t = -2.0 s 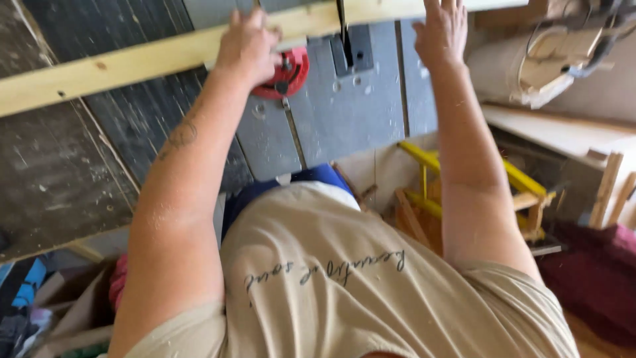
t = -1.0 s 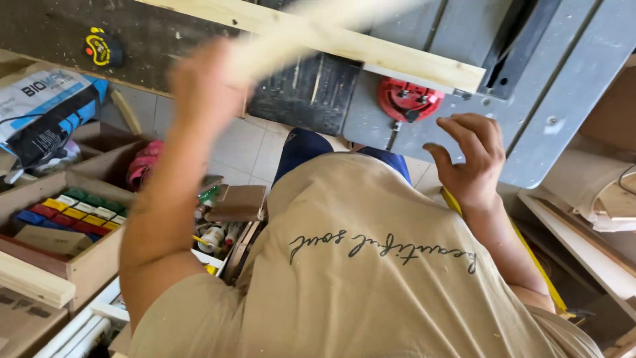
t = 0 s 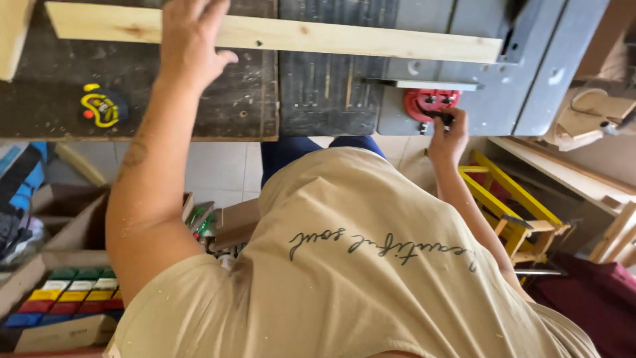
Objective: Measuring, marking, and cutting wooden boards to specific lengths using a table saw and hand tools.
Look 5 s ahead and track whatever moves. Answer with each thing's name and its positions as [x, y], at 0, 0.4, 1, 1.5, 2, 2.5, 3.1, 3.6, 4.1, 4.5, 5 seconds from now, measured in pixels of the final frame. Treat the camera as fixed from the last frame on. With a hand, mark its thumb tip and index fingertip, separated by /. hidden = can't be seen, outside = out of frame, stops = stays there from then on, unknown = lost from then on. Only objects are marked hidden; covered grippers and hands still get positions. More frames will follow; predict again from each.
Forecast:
pine board with dark knots: [278, 35] [278, 44] [302, 59] stops
yellow and black tape measure: [103, 106] [103, 106] [99, 100] [271, 138] [348, 154] [395, 157] [392, 88] [402, 88] [250, 79] [244, 71] [251, 109]
left hand: [240, 55]/outside [244, 62]/[245, 27] [149, 105]/[110, 88] [296, 149]/[276, 112] [342, 159]/[342, 124] [393, 176]/[389, 154] [404, 80]/[387, 92] [414, 73]/[396, 81] [273, 58]/[253, 60] [264, 49]/[245, 52] [280, 90]/[272, 90]
right hand: [439, 120]/[445, 111] [431, 131]/[436, 123] [415, 121]/[419, 118] [326, 151]/[326, 129] [356, 165]/[363, 154] [408, 169]/[422, 168] [401, 131]/[426, 100] [395, 113]/[423, 88] [405, 113]/[428, 95] [400, 109]/[428, 89] [415, 103]/[439, 83]

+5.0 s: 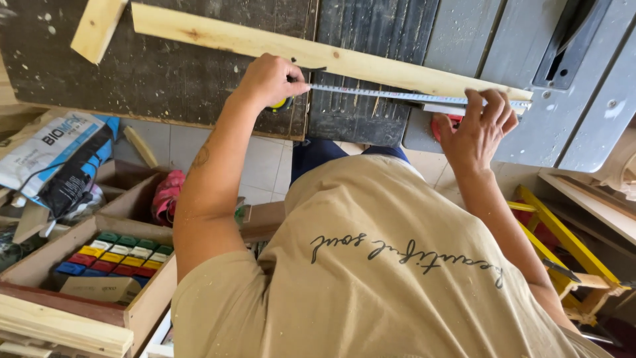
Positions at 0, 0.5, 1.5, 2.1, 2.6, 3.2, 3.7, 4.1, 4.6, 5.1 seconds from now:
pine board with dark knots: [333, 60] [322, 57] [446, 86] [498, 101] [517, 95] [531, 70] [536, 65] [535, 61] [535, 58] [538, 53]
red miter gauge: [455, 121] [455, 121] [455, 121] [464, 127] [467, 120] [482, 98] [484, 92] [480, 88] [479, 86] [482, 83]
yellow and black tape measure: [277, 99] [219, 137] [175, 103] stops
left hand: [309, 86]/[302, 87] [239, 119]/[236, 115] [365, 70]/[379, 35] [427, 103]/[442, 73] [446, 108]/[468, 76] [471, 83]/[489, 53] [478, 78]/[492, 49] [481, 80]/[496, 46] [481, 79]/[494, 45] [486, 71]/[494, 40]
right hand: [441, 113]/[468, 94] [393, 102]/[401, 86] [497, 123]/[522, 97] [438, 155]/[464, 132] [455, 145]/[466, 124] [459, 118]/[476, 99] [458, 113]/[476, 94] [453, 112]/[473, 91] [452, 112]/[472, 91] [457, 107]/[476, 86]

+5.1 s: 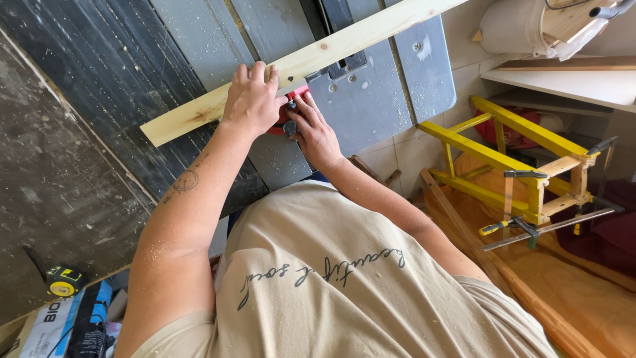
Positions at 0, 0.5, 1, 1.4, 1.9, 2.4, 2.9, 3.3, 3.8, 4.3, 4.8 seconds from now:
pine board with dark knots: [318, 52] [315, 47] [306, 41] [224, 72] [217, 69] [209, 66] [190, 69] [223, 131] [131, 287] [64, 327] [22, 347]
cut pine board piece: hidden hidden hidden [373, 7] [384, 32] [398, 61] [413, 93] [286, 112] [144, 274] [72, 316] [34, 335]
red miter gauge: [287, 109] [285, 104] [280, 97] [275, 92] [268, 85] [261, 84] stops
left hand: [286, 96]/[274, 66] [286, 91]/[272, 62] [280, 82]/[266, 51] [276, 74]/[262, 45] [267, 64]/[253, 38] [263, 70]/[247, 39] [162, 110]/[154, 94] [230, 209]/[209, 203] [214, 296]/[179, 293] [176, 350]/[148, 333] outside
right hand: [292, 133]/[288, 112] [291, 129]/[285, 107] [286, 122]/[280, 98] [284, 118]/[277, 92] unknown

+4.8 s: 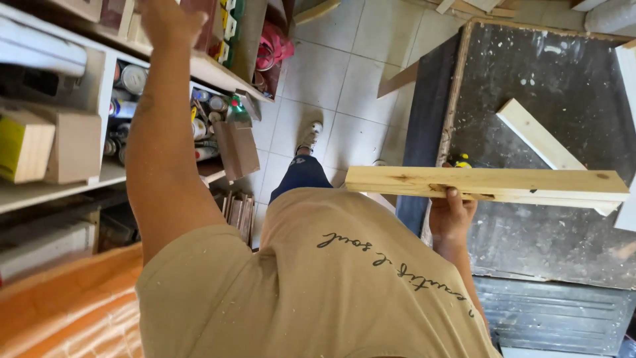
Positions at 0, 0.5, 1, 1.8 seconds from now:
pine board with dark knots: [487, 179] [446, 127] [510, 130] [550, 116]
cut pine board piece: [487, 195] [447, 140] [505, 139] [537, 121]
bundle of pine slats: hidden outside [447, 43] [558, 78]
left hand: [207, 13]/outside outside [392, 69]/[404, 19] [507, 70]/[542, 42]
right hand: [451, 188]/[459, 167] [420, 129]/[415, 124] [511, 123]/[508, 128] [564, 109]/[542, 129]

